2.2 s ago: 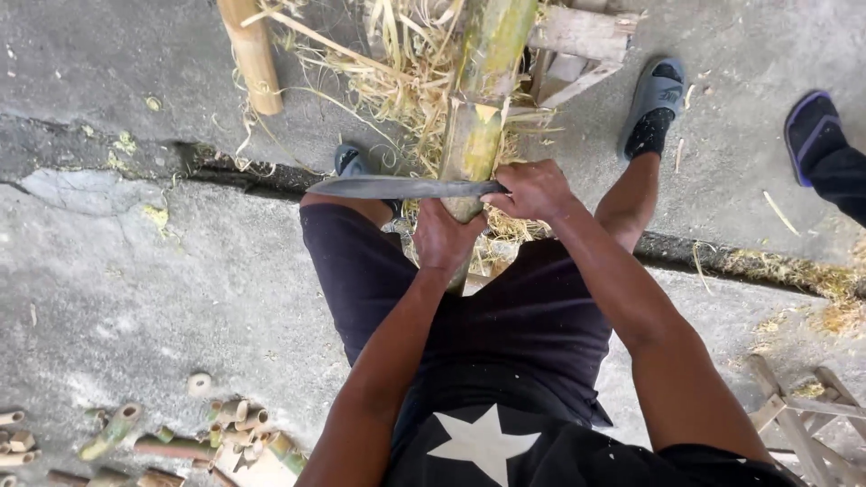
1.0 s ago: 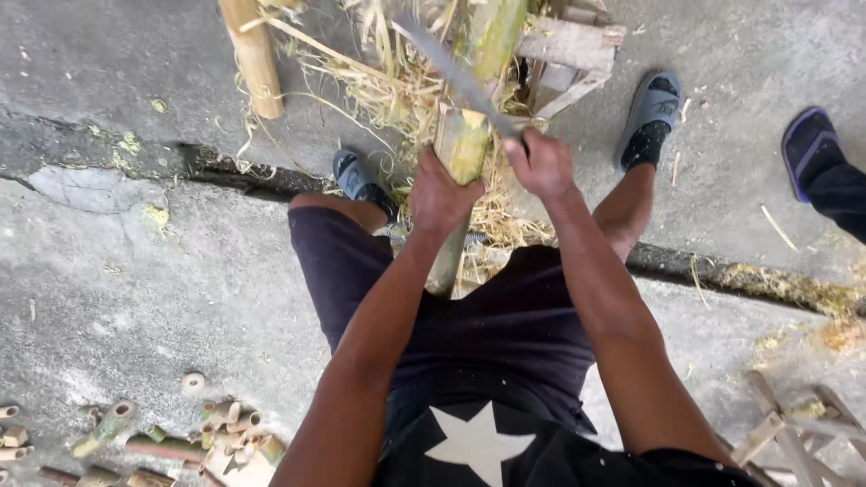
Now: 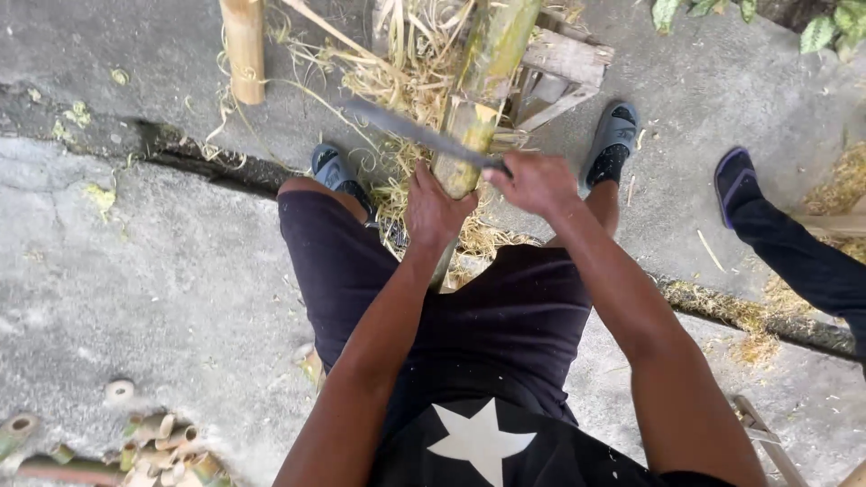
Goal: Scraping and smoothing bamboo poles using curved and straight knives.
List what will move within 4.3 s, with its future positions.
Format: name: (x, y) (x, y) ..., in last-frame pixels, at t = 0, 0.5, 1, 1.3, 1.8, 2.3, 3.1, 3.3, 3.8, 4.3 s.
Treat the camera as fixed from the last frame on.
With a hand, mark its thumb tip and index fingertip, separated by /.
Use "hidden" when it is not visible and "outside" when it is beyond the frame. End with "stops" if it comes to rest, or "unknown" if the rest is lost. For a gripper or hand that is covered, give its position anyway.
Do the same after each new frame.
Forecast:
long steel knife: (436, 139) (448, 79) (443, 88) (446, 83) (445, 97) (427, 147) (491, 57) (446, 92) (523, 32) (427, 134)
right hand: (503, 144)/(526, 154) (492, 140)/(522, 149) (491, 155)/(522, 152) (493, 160)/(521, 158) (498, 153)/(530, 155) (495, 151)/(525, 154) (515, 126)/(536, 135) (504, 129)/(535, 133) (518, 105)/(538, 123) (484, 152)/(516, 158)

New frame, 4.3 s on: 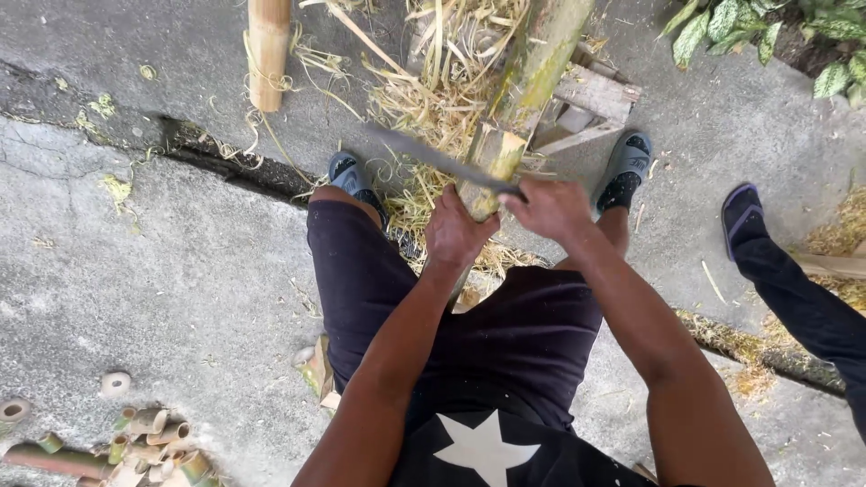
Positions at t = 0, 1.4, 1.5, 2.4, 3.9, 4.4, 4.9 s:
long steel knife: (453, 165) (541, 71) (476, 120) (438, 174) (544, 84) (452, 168) (501, 109)
right hand: (507, 188)/(535, 196) (547, 144)/(566, 167) (525, 168)/(551, 186) (504, 191)/(533, 195) (531, 147)/(556, 162) (515, 188)/(538, 198) (532, 168)/(551, 177)

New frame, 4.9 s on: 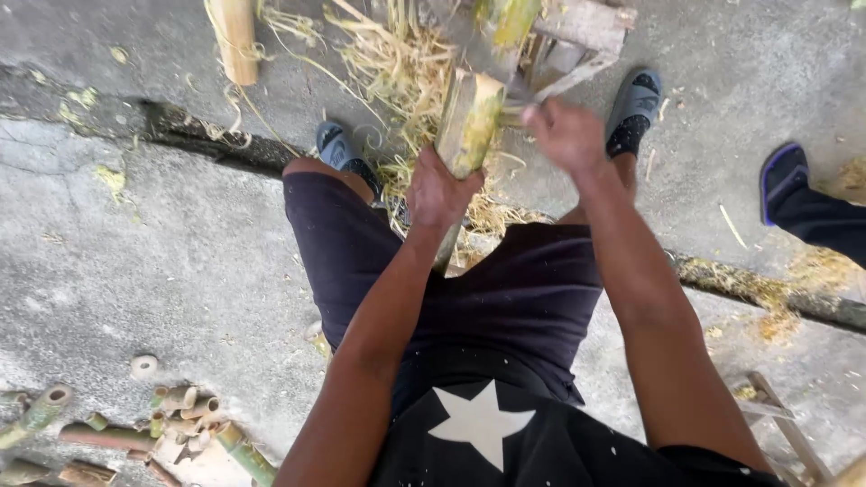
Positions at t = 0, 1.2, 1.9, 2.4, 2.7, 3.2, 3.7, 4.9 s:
long steel knife: (484, 57) (446, 65) (433, 66) (450, 99) (464, 60) (426, 137) (522, 24) (454, 61)
thick green-yellow bamboo pole: (478, 95) (476, 92) (485, 63) (481, 92) (485, 85) (489, 94) (490, 92) (485, 82)
right hand: (521, 120)/(544, 129) (495, 123)/(533, 131) (506, 114)/(534, 105) (501, 149)/(530, 148) (505, 130)/(530, 138) (492, 140)/(525, 145) (525, 93)/(553, 110) (499, 121)/(532, 138)

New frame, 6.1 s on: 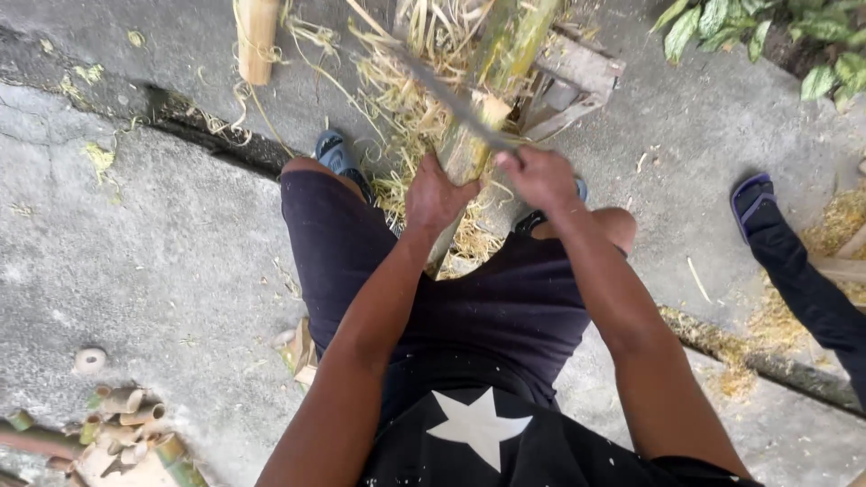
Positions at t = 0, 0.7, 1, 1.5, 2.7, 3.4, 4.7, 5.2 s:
long steel knife: (457, 106) (456, 64) (447, 66) (457, 121) (441, 126) (438, 142) (442, 129) (457, 81)
right hand: (507, 152)/(525, 167) (504, 119)/(530, 139) (501, 129)/(529, 142) (511, 149)/(538, 158) (501, 146)/(523, 157) (504, 155)/(524, 163) (513, 139)/(531, 150) (492, 148)/(513, 159)

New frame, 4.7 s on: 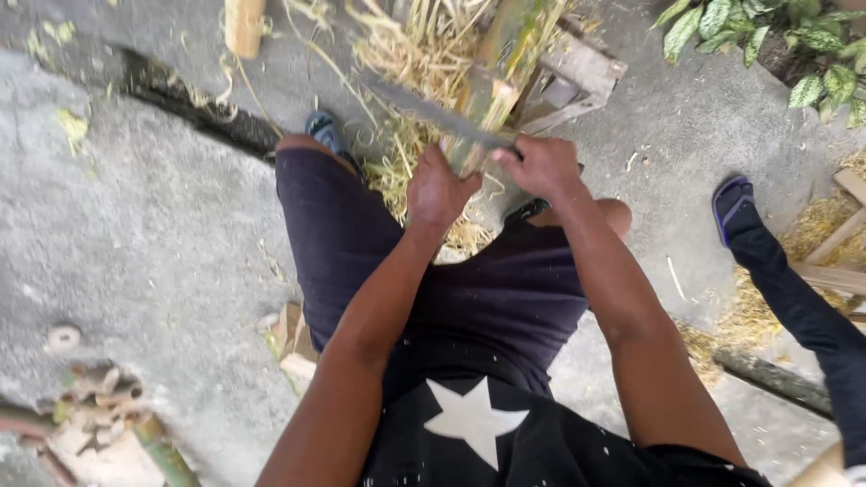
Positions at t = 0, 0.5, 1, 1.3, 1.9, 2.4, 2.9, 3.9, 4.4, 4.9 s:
long steel knife: (444, 120) (465, 72) (440, 125) (502, 47) (435, 151) (479, 97) (556, 35) (450, 128) (480, 81) (543, 28)
thick green-yellow bamboo pole: (490, 97) (489, 99) (490, 106) (502, 98) (489, 95) (491, 98) (499, 95) (504, 89) (502, 91) (504, 83)
right hand: (516, 137)/(531, 149) (495, 144)/(514, 157) (501, 147)/(522, 154) (543, 127)/(557, 142) (502, 159)/(527, 167) (522, 134)/(536, 151) (543, 121)/(550, 137) (506, 144)/(538, 153) (529, 107)/(547, 130) (525, 121)/(543, 137)

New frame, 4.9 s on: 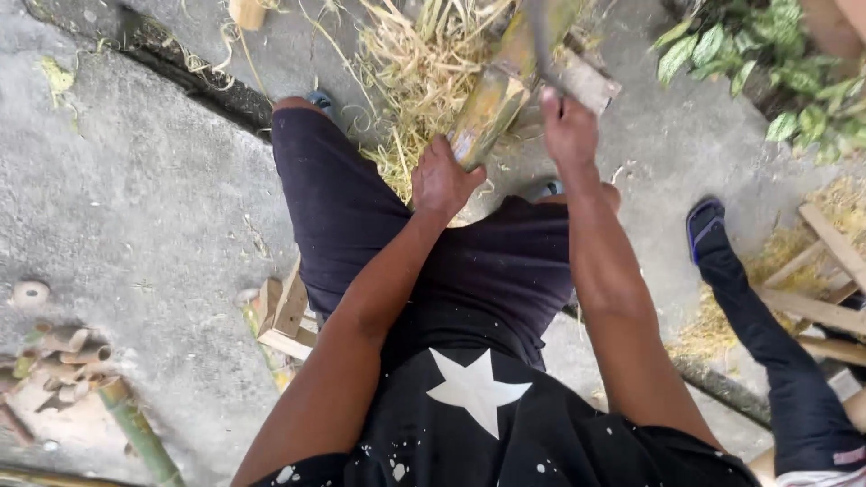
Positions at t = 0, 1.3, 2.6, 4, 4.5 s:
long steel knife: (541, 41) (577, 24) (487, 77) (510, 42) (571, 9)
thick green-yellow bamboo pole: (502, 88) (504, 74) (507, 87) (508, 73) (517, 55)
left hand: (482, 175)/(442, 148) (482, 165)/(439, 137) (482, 170)/(445, 130) (495, 156)/(456, 133) (498, 154)/(458, 132)
right hand: (518, 126)/(533, 144) (539, 109)/(540, 130) (510, 144)/(529, 155) (539, 99)/(554, 110) (562, 66)/(570, 89)

